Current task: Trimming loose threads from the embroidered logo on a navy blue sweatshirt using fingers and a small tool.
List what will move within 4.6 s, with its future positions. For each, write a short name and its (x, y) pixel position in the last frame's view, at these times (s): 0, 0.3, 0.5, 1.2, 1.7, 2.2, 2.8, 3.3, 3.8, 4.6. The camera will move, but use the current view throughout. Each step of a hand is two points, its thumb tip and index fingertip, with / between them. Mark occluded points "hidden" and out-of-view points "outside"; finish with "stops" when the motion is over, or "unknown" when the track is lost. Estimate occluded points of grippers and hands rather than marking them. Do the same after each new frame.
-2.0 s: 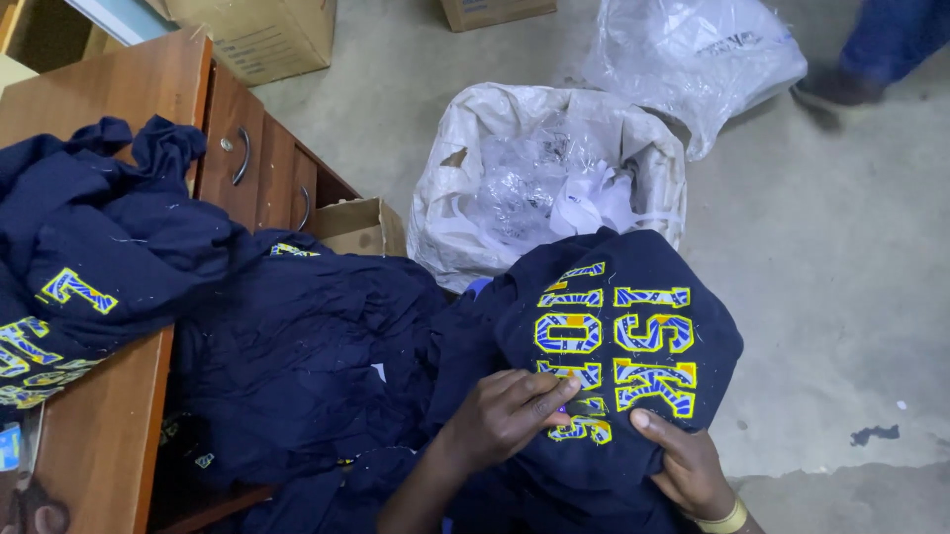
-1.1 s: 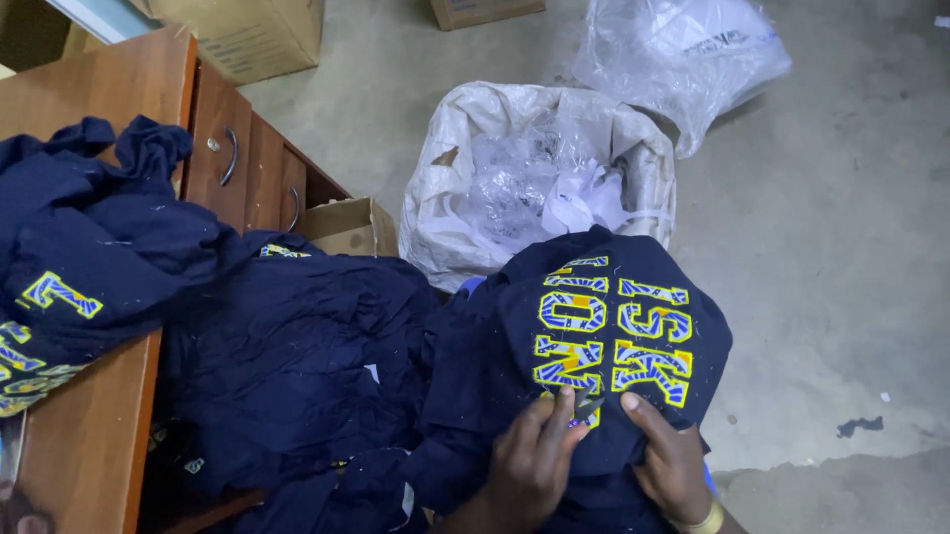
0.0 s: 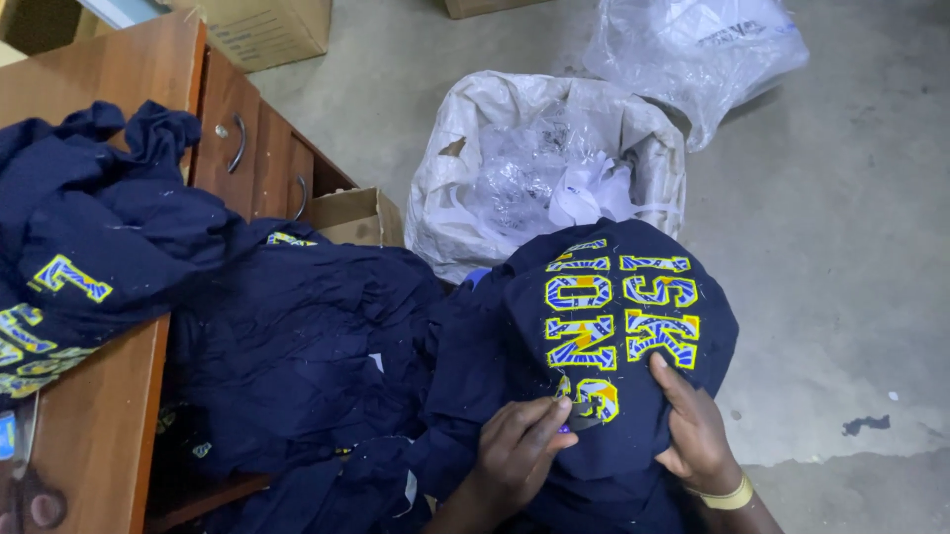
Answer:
small purple thread snips: (563, 412) (556, 393) (549, 412) (563, 430) (562, 427) (556, 419) (554, 400) (555, 399) (565, 401) (568, 396)
left hand: (574, 432)/(567, 405) (569, 416)/(571, 398) (564, 424)/(557, 396) (579, 425)/(561, 404) (578, 424)/(559, 405) (569, 416)/(558, 408) (560, 412)/(561, 392) (556, 410)/(560, 392) (563, 410)/(564, 385) (560, 404)/(569, 389)
right hand: (644, 415)/(649, 352) (614, 408)/(606, 362) (624, 413)/(618, 372) (618, 410)/(629, 368) (613, 422)/(617, 388) (620, 417)/(615, 389) (625, 435)/(627, 388) (639, 411)/(631, 377) (612, 401)/(628, 349) (604, 411)/(606, 359)

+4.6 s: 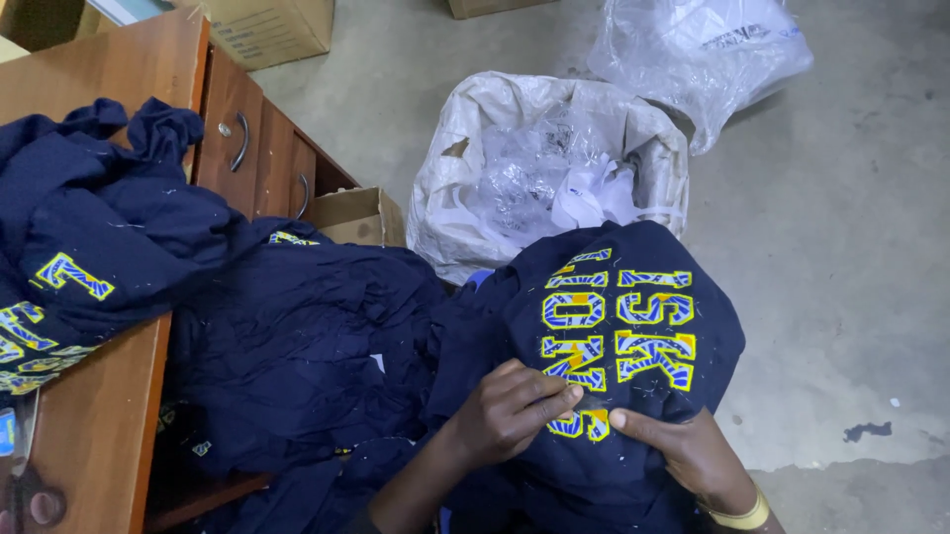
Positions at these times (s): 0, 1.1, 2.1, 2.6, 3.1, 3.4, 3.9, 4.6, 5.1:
navy sweatshirt with ISK LIONS logo: (591, 368) (599, 358) (596, 365) (598, 366) (608, 368) (602, 376) stops
small purple thread snips: (576, 400) (556, 421) (560, 436) (557, 427) (560, 437) (566, 423) (555, 421) (542, 416) (541, 458)
left hand: (567, 409)/(577, 394) (560, 433)/(542, 408) (570, 440)/(554, 420) (565, 435)/(546, 415) (567, 444)/(556, 418) (569, 433)/(556, 409) (558, 424)/(558, 406) (547, 422)/(553, 406) (568, 488)/(570, 448)
right hand: (611, 415)/(612, 363) (661, 389)/(631, 357) (638, 445)/(650, 392) (635, 451)/(654, 398) (676, 403)/(654, 372) (674, 423)/(644, 379) (673, 427)/(641, 379) (675, 419)/(649, 372) (667, 422)/(640, 376)

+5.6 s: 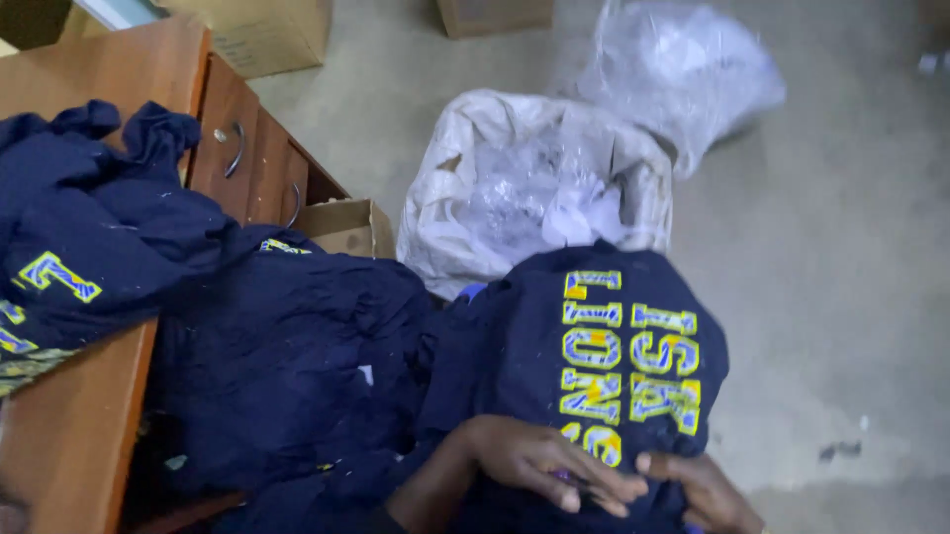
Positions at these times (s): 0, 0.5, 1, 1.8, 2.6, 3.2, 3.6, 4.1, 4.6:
navy sweatshirt with ISK LIONS logo: (586, 389) (600, 387) (601, 383) (604, 397) stops
small purple thread snips: (582, 484) hidden hidden (621, 511) (639, 398) (613, 404) (626, 406) stops
left hand: (577, 449)/(618, 442) (583, 320)/(597, 283) (618, 330)/(631, 321) (627, 511)/(649, 519) (624, 391)/(641, 386) (615, 419)/(614, 367) (622, 414)/(624, 392) stops
right hand: (638, 455)/(619, 428) (672, 454)/(647, 424) (692, 421)/(663, 411) (699, 396)/(666, 379) (686, 403)/(664, 380) (694, 403)/(665, 386) (695, 412)/(668, 394) stops

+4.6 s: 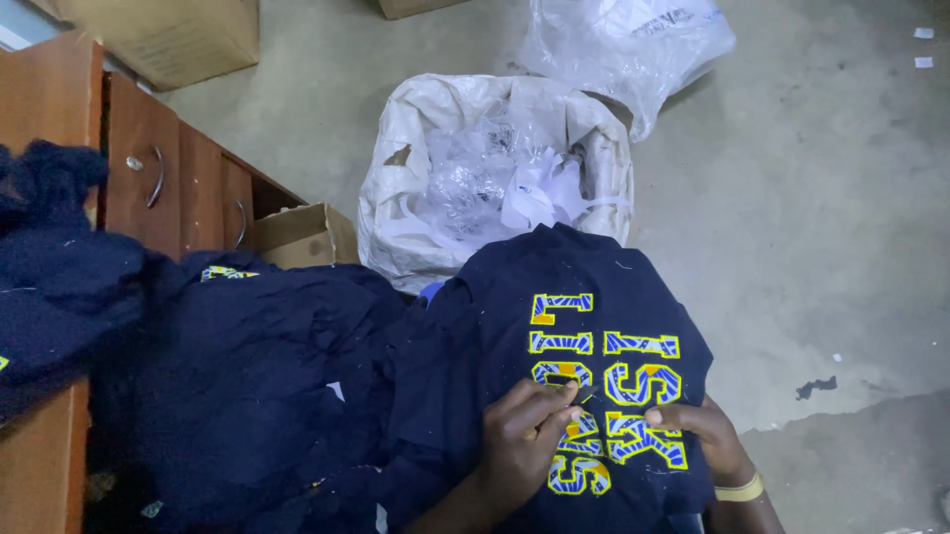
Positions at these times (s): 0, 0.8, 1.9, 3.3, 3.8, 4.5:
small purple thread snips: (577, 399) (565, 412) (579, 396) (589, 402) (603, 404) (566, 409)
left hand: (575, 406)/(576, 386) (573, 412)/(570, 391) (577, 402)/(574, 381) (593, 406)/(586, 383) (609, 412)/(597, 388) (592, 417)/(579, 385)
right hand: (647, 398)/(630, 373) (649, 411)/(635, 377) (624, 419)/(629, 371) (648, 386)/(646, 351) (656, 384)/(646, 347) (632, 396)/(617, 369)

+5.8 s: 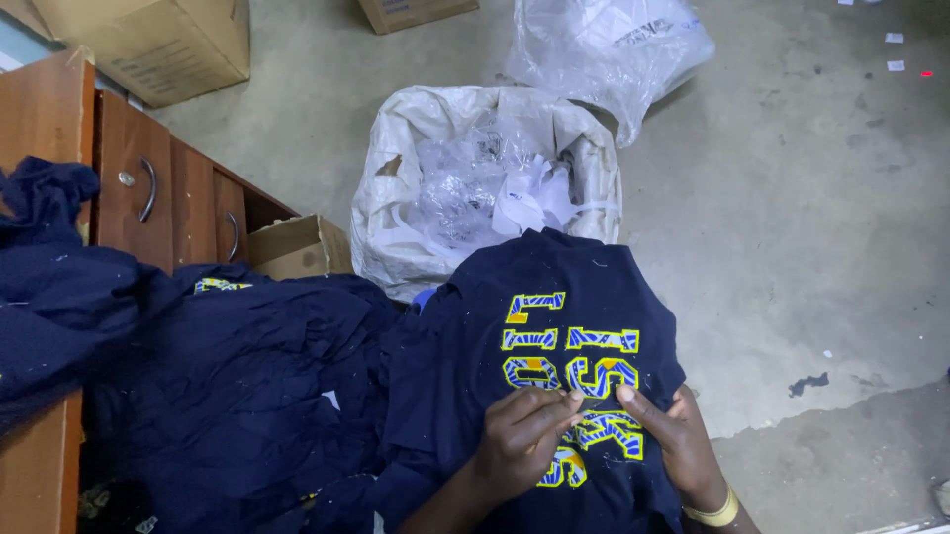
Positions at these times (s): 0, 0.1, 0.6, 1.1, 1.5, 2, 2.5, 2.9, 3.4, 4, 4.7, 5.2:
navy sweatshirt with ISK LIONS logo: (534, 383) (536, 384) (539, 383) (539, 381) (533, 380) (540, 379) (540, 378) (543, 378) (553, 370) (539, 374) stops
small purple thread snips: (576, 411) (580, 409) (563, 399) (549, 397) (568, 411) (593, 416) (604, 407) (581, 392) (613, 418) (600, 413) (600, 408) (593, 410)
left hand: (577, 414)/(578, 395) (577, 413)/(581, 396) (560, 406)/(560, 386) (552, 404)/(545, 378) (573, 415)/(567, 389) (597, 421)/(590, 392) (603, 416)/(600, 394) (585, 400)/(581, 376) (610, 427)/(613, 402) (603, 421)/(605, 401) (594, 414)/(599, 397) (596, 416)/(595, 393)
right hand: (621, 387)/(614, 358) (623, 384)/(616, 356) (641, 391)/(638, 366) (647, 403)/(638, 375) (626, 391)/(620, 360) (652, 371)/(626, 358) (655, 375)/(623, 365) (675, 362)/(636, 359) (670, 383)/(649, 368) (643, 387)/(617, 380) (645, 386)/(616, 372) (648, 381)/(619, 361)

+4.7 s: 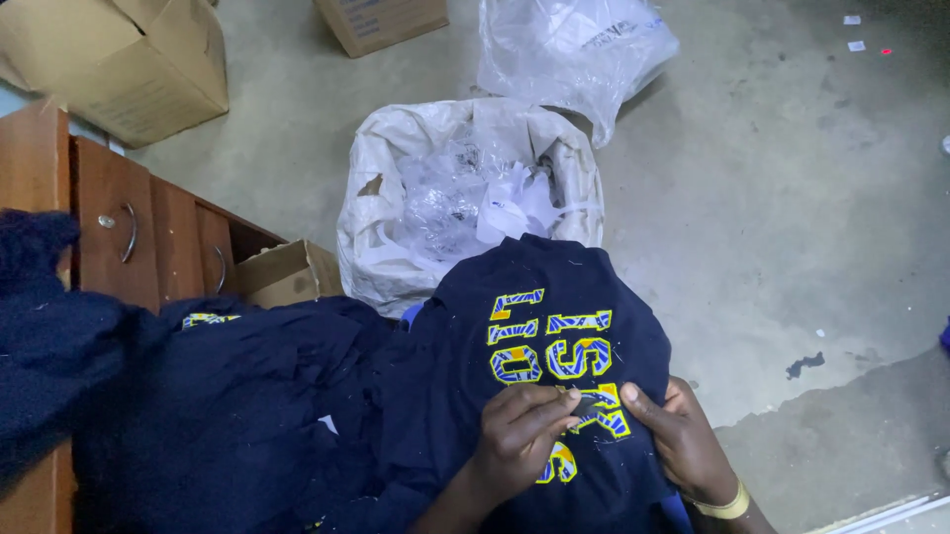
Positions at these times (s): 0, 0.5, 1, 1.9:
small purple thread snips: (580, 408) (574, 410) (587, 426) (479, 385)
left hand: (576, 414)/(577, 397) (577, 416)/(573, 394) (584, 428)/(583, 410) (495, 394)/(493, 367)
right hand: (624, 382)/(597, 370) (626, 377)/(599, 359) (625, 374)/(600, 362) (577, 436)/(569, 403)

